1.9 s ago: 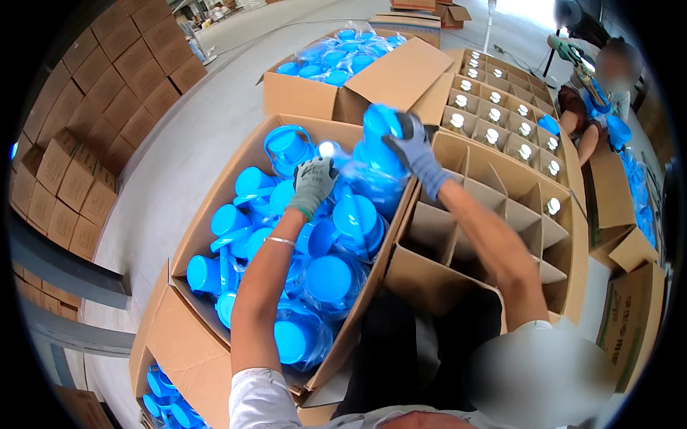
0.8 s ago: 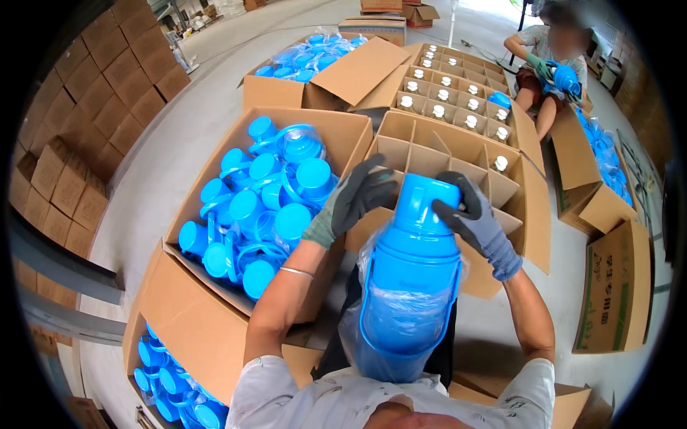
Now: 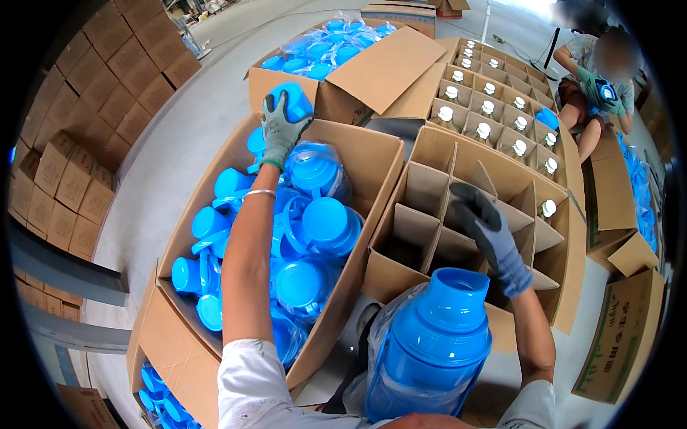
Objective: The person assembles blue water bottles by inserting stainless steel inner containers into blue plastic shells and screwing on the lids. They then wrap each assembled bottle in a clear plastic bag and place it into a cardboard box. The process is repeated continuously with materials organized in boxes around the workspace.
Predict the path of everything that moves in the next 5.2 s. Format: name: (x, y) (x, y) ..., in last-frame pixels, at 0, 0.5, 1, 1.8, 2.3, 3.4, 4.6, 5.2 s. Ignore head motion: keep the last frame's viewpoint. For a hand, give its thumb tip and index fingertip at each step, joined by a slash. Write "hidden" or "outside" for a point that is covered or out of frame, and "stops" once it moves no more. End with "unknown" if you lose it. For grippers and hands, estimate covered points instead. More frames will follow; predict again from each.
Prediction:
blue plastic bottle shell: (424, 373) (424, 373) (424, 373) (391, 416) (427, 404) (418, 400) (414, 397) (408, 388)
blue plastic cup cap: (289, 104) (303, 149) (303, 158) stops
blue screw-on shoulder lid: (451, 308) (451, 308) (451, 308) (408, 338) (454, 340) (447, 329) (441, 322) (380, 250)
clear plastic bag: (403, 381) (403, 381) (403, 381) outside outside outside (406, 420) (399, 420)
left hand: (312, 117)/(285, 95) (311, 160)/(301, 147) (371, 213)/(376, 182) (395, 344)/(418, 288) (452, 338)/(467, 305) (412, 321)/(422, 297) (407, 355)/(404, 315) (395, 274)/(401, 261)
right hand: (460, 215)/(457, 191) (475, 263)/(469, 242) (491, 313)/(488, 287) (457, 375)/(454, 347) (466, 352)/(475, 318) (493, 355)/(512, 315) (450, 321)/(465, 272) (491, 186)/(493, 172)

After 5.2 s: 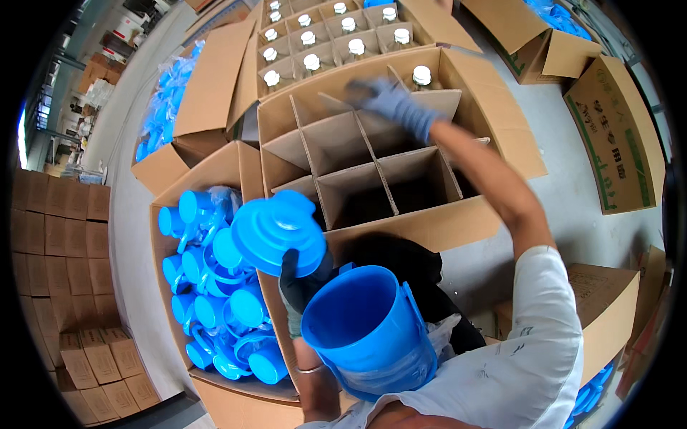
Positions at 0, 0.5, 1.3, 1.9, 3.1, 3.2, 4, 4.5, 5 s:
blue plastic bottle shell: (370, 338) (370, 338) (370, 338) (370, 338) (410, 344) (395, 349) (426, 350) (441, 378) (434, 387)
blue screw-on shoulder lid: (278, 234) (270, 232) (242, 263) (312, 225) (372, 279) (358, 294) (433, 298) (457, 367) (451, 366)
silver inner container with white stopper: (422, 78) (446, 77) (385, 230) (372, 274) (357, 229) (344, 239) (428, 231) (483, 265) (484, 280)
clear plastic bag: (392, 372) (392, 372) (392, 372) (392, 372) (411, 375) (404, 377) (419, 396) (427, 409) (419, 421)
left hand: (285, 251)/(297, 233) (293, 246)/(308, 232) (260, 279)/(272, 254) (292, 256)/(299, 232) (367, 317)/(326, 287) (344, 331)/(323, 298) (392, 389)/(407, 366) (400, 416)/(407, 380) (400, 416)/(422, 404)
right hand: (352, 102)/(352, 86) (441, 73)/(447, 59) outside (353, 165)/(339, 137) (383, 245)/(354, 233) (364, 269)/(342, 240) (398, 285)/(423, 249) (449, 365)/(432, 319) (440, 367)/(426, 316)

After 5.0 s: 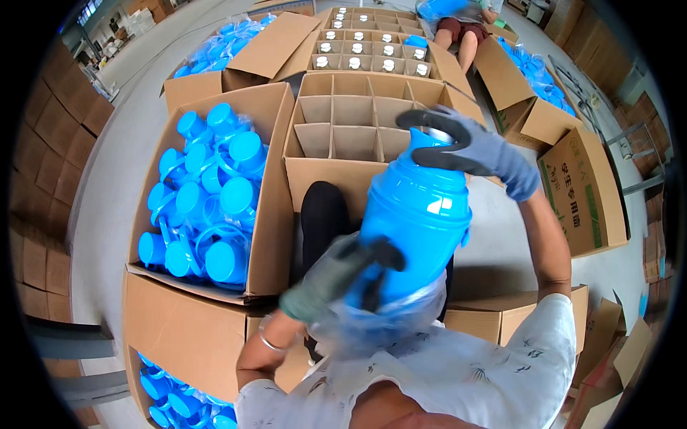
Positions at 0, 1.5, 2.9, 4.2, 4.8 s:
blue plastic bottle shell: (403, 263) (405, 254) (337, 257) (393, 203) (363, 221)
blue screw-on shoulder lid: (424, 177) (418, 176) (264, 181) hidden hidden
clear plastic bag: (384, 322) (370, 295) (385, 290) (498, 166) (399, 176)
left hand: (382, 245)/(396, 261) (421, 294)/(414, 235) (337, 232)/(352, 202) (341, 230)/(332, 211) (288, 226)/(274, 204)
right hand: (419, 154)/(408, 126) (409, 159)/(393, 133) (474, 187)/(471, 177) (450, 215)/(424, 176) (401, 177)/(391, 166)

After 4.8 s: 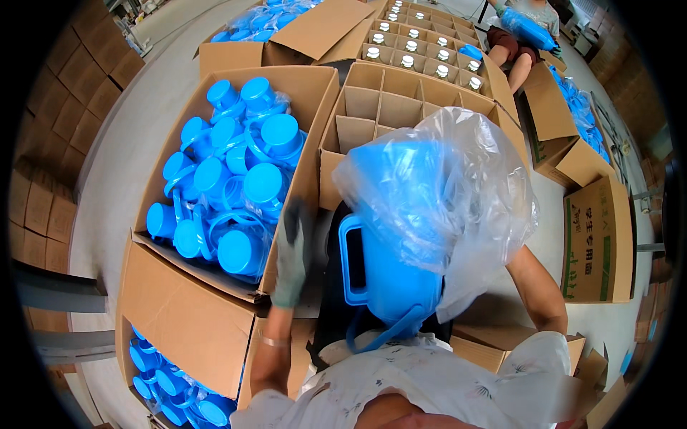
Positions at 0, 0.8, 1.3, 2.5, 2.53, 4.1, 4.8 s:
blue plastic bottle shell: (397, 236) (390, 237) (271, 94) (297, 114) stops
blue plastic cup cap: (257, 93) (257, 93) hidden (234, 120) (243, 119) hidden hidden
blue screw-on shoulder lid: hidden (383, 321) (276, 132) (293, 96) (293, 96) hidden hidden
silver inner container with white stopper: hidden hidden (282, 140) (292, 88) (292, 88) hidden hidden
clear plastic bag: (445, 198) (403, 215) (263, 71) (303, 91) stops
cardboard divider grid: (397, 105) (397, 105) (397, 105) (397, 105) (397, 105) (418, 91) hidden
open cardboard liner box: (413, 123) (413, 123) (413, 123) (413, 123) (413, 123) (413, 123) (449, 160)
left hand: (319, 228)/(308, 203) (345, 281)/(335, 259) (274, 130)/(297, 118) (215, 123)/(208, 117) (224, 120)/(216, 113) (427, 115)/(425, 108) (388, 170)/(392, 158)
right hand: (450, 203)/(439, 187) (409, 321)/(436, 265) (298, 160)/(252, 140) (269, 134)/(263, 113) (268, 127)/(265, 106) (485, 133)/(484, 103) unknown

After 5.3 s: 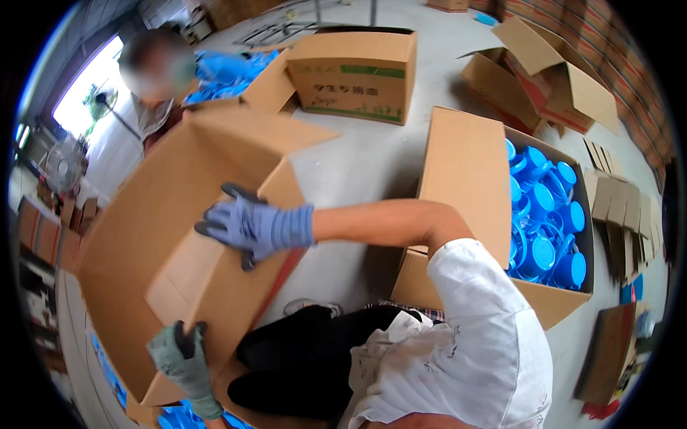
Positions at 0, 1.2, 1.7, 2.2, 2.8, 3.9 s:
cardboard box of bagged blue shells: (113, 375) (113, 375) (113, 375) (113, 375) (89, 325) (118, 343)
left hand: (198, 331)/(178, 326) (251, 406)/(227, 412) (262, 410)/(254, 417) (185, 402)/(172, 401) (140, 377)/(143, 390) (137, 346)/(136, 350)
right hand: (250, 264)/(213, 235) (366, 354)/(370, 347) (293, 339)/(298, 336) (222, 300)/(218, 300) (153, 333)/(146, 333) (137, 329)/(130, 330)

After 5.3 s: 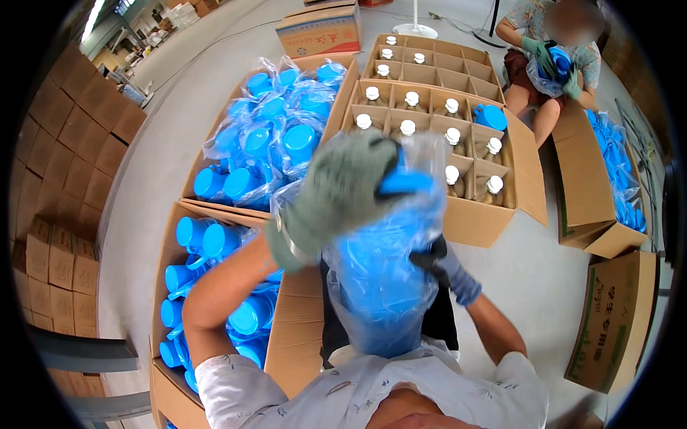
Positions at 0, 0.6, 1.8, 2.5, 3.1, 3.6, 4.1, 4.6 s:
blue plastic cup cap: (399, 182) (385, 176) (239, 253) stops
blue screw-on shoulder lid: (389, 223) (386, 219) (385, 198) (395, 198) (392, 199) (384, 176) (336, 163) (279, 168)
clear plastic bag: (381, 247) (388, 300) (393, 305) (397, 302) (393, 308) (386, 306) stops
silver inner container with white stopper: (452, 179) (452, 179) (452, 179) (452, 179) (452, 179) (452, 179) (448, 167) (390, 94)
left hand: (401, 194)/(391, 160) (358, 154)/(361, 137) (370, 176)/(387, 157) (355, 182)/(359, 167) (354, 213)/(360, 184) (361, 183)/(360, 180) (328, 180)/(342, 180) (298, 180)/(307, 169)
right hand: (406, 265)/(413, 215) (429, 191)/(433, 144) (455, 225)/(445, 212) (412, 169)/(409, 140) (415, 178)/(408, 157) (401, 150)/(389, 143) (447, 165)/(458, 136) outside

